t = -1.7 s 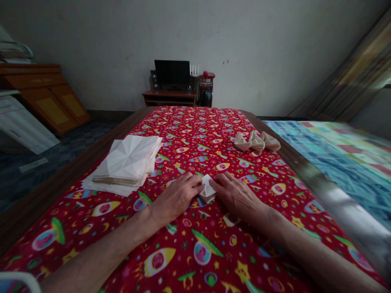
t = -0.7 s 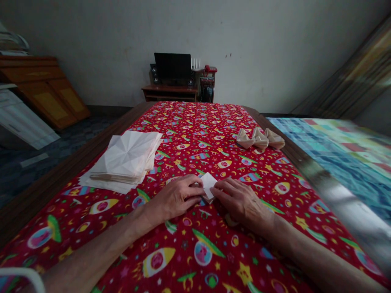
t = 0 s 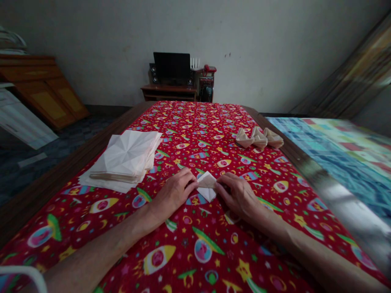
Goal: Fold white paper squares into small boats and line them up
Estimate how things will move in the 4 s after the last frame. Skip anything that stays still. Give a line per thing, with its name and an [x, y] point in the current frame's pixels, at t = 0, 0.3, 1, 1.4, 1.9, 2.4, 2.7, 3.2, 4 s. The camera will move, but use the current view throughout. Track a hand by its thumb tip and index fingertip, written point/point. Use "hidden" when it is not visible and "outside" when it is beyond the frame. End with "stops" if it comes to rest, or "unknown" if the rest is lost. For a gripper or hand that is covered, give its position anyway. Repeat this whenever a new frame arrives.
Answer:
folded white paper: [207, 186] [207, 186] [209, 186] [209, 187] [207, 186] [206, 185] [209, 184] [213, 171] [213, 184]
left hand: [198, 183]/[196, 186] [197, 180]/[193, 184] [198, 194]/[213, 187] [190, 201]/[212, 188] [185, 202]/[201, 185] [196, 180]/[192, 181] [207, 177]/[202, 183] [206, 182]/[212, 170] [208, 185]/[214, 182]
right hand: [217, 185]/[218, 191] [216, 183]/[221, 187] [215, 182]/[222, 187] [216, 185]/[216, 183] [231, 204]/[214, 189] [226, 201]/[213, 190] [213, 186]/[211, 180] [214, 171]/[212, 177] [221, 188]/[220, 193]

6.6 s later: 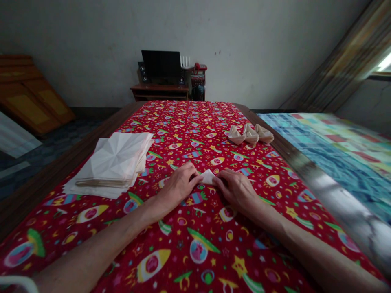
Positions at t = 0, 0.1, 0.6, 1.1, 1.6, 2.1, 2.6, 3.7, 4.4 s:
left hand: [202, 177]/[197, 181] [202, 176]/[198, 181] [202, 177]/[205, 171] [206, 198]/[215, 185] [202, 198]/[206, 181] [192, 187]/[195, 181] [187, 182]/[196, 174] [200, 179]/[205, 176] [198, 180]/[206, 173]
right hand: [216, 180]/[218, 184] [215, 180]/[219, 185] [215, 179]/[219, 183] [217, 179]/[219, 184] [221, 203]/[210, 182] [217, 190]/[218, 190] [214, 182]/[214, 183] [205, 181]/[205, 180] [208, 180]/[207, 179]

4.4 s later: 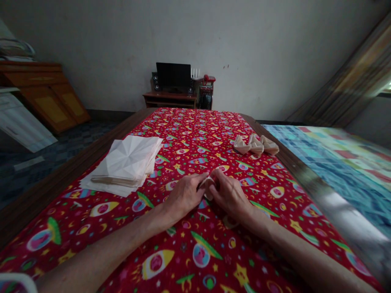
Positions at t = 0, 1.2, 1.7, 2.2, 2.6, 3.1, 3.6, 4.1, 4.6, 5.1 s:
folded white paper: [208, 184] [211, 188] [213, 198] [211, 200] [208, 201] [210, 200] [210, 193] [210, 193] [209, 195] [211, 197]
left hand: [203, 185]/[211, 179] [209, 197]/[209, 169] [205, 186]/[208, 185] [204, 192]/[206, 191] [202, 192]/[202, 194] [202, 193]/[202, 198] [192, 180]/[199, 180] [208, 192]/[211, 186] [200, 195]/[209, 189] [204, 200]/[207, 197]
right hand: [212, 186]/[212, 185] [218, 185]/[211, 182] [215, 193]/[208, 190] [212, 194]/[207, 194] [213, 194]/[206, 193] [213, 196]/[209, 196] [218, 191]/[214, 190] [216, 190]/[215, 189] [215, 194]/[212, 195] [224, 207]/[209, 195]

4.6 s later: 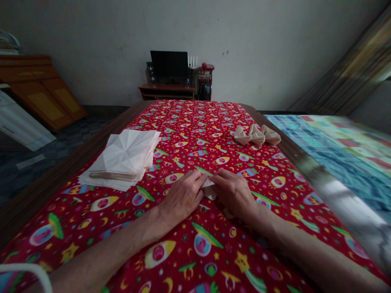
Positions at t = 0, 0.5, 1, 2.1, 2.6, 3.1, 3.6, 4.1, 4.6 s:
folded white paper: [209, 187] [211, 189] [211, 190] [210, 191] [210, 192] [210, 193] [210, 193] [209, 179] [217, 180]
left hand: [201, 188]/[210, 181] [205, 192]/[207, 189] [204, 200]/[207, 199] [204, 189]/[202, 192] [203, 192]/[201, 196] [205, 191]/[200, 194] [207, 191]/[199, 193] [210, 189]/[200, 189] [215, 195]/[215, 179]
right hand: [216, 185]/[213, 187] [224, 198]/[210, 186] [226, 203]/[215, 195] [219, 190]/[219, 195] [219, 190]/[221, 194] [219, 192]/[220, 192] [214, 190]/[218, 187] [216, 181]/[220, 187] [216, 190]/[216, 194]

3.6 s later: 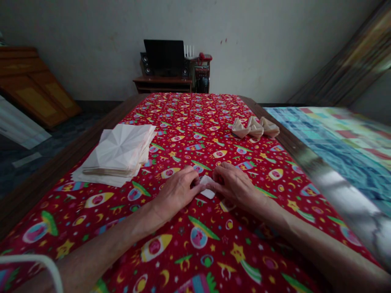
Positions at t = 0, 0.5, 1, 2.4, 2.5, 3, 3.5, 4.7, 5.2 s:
folded white paper: [206, 186] [205, 173] [213, 174] [200, 177] stops
left hand: [204, 185]/[196, 187] [206, 183]/[196, 183] [212, 189]/[212, 172] [196, 173]/[193, 177] [198, 173]/[193, 177] [193, 179]/[192, 180] [194, 176]/[191, 180] [194, 176]/[189, 175] [196, 171]/[194, 174]
right hand: [211, 184]/[215, 181] [213, 174]/[217, 181] [213, 183]/[213, 187] [206, 176]/[213, 179] [204, 175]/[212, 178] [206, 177]/[208, 178] [204, 175]/[208, 177] [209, 174]/[211, 173] [211, 176]/[211, 182]

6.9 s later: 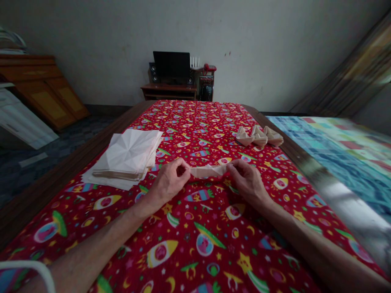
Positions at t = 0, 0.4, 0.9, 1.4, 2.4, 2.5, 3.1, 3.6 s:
folded white paper: [208, 172] [205, 178] [207, 177] [207, 178] [206, 176] [205, 176] [204, 173] [204, 184]
left hand: [190, 169]/[189, 172] [188, 174]/[193, 169] [207, 197]/[212, 179] [195, 195]/[201, 182] [194, 170]/[197, 165] [193, 170]/[196, 169] [198, 169]/[191, 152] [199, 178]/[203, 176]
right hand: [227, 166]/[227, 172] [223, 174]/[225, 178] [224, 177]/[218, 170] [219, 202]/[212, 182] [217, 180]/[219, 179] [217, 181]/[219, 182] [219, 180]/[217, 183] [213, 184]/[214, 190]

